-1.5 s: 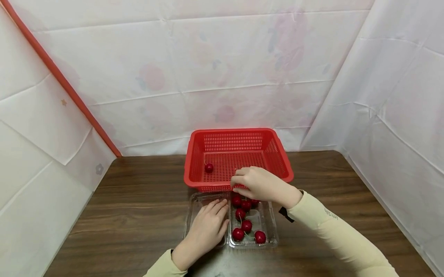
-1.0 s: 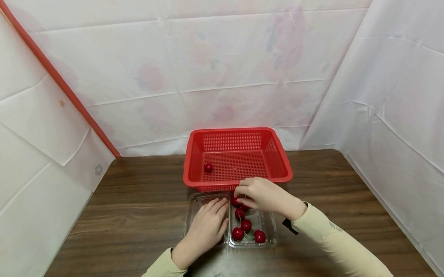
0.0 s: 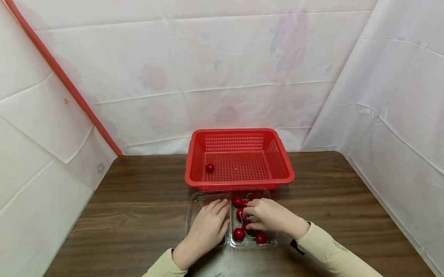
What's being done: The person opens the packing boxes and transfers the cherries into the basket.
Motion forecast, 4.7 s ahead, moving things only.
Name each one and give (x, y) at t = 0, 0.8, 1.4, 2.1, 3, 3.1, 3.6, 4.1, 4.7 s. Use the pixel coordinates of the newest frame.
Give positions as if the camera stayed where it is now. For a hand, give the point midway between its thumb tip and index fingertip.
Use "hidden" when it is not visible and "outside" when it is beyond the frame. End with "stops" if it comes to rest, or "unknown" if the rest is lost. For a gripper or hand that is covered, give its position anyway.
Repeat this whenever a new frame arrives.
red cherry: (246, 225) (246, 225) (246, 224) (247, 223) (247, 216) (247, 215) (247, 212) (247, 209) (246, 200)
right hand: (240, 224) (240, 228) (239, 227) (242, 226) (240, 218) (240, 218) (239, 215) (239, 212) (239, 202)

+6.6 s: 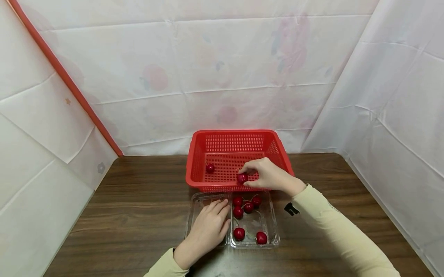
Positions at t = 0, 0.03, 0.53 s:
red cherry: (242, 178) (242, 177) (239, 169)

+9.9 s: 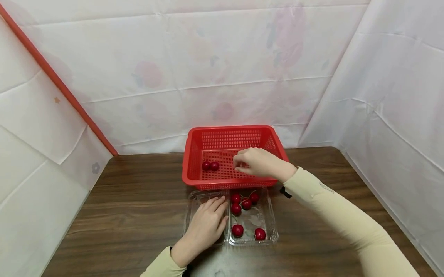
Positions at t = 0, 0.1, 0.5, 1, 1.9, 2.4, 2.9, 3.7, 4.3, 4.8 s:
red cherry: (259, 234) (259, 234) (259, 234) (259, 234) (259, 234) (258, 235) (259, 233) (257, 230) (256, 229) (252, 226)

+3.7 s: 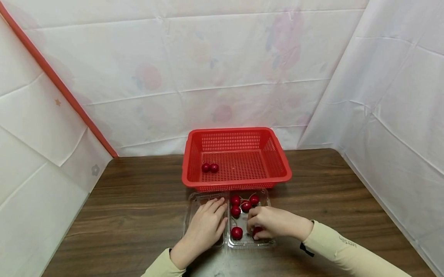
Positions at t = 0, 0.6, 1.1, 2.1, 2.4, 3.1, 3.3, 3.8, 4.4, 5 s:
red cherry: (257, 232) (255, 231) (251, 228) (249, 225) (249, 220) (248, 213) (248, 211) (247, 208) (245, 203) (244, 196)
right hand: (247, 238) (249, 237) (243, 233) (241, 229) (241, 224) (240, 217) (240, 215) (239, 212) (238, 206) (236, 199)

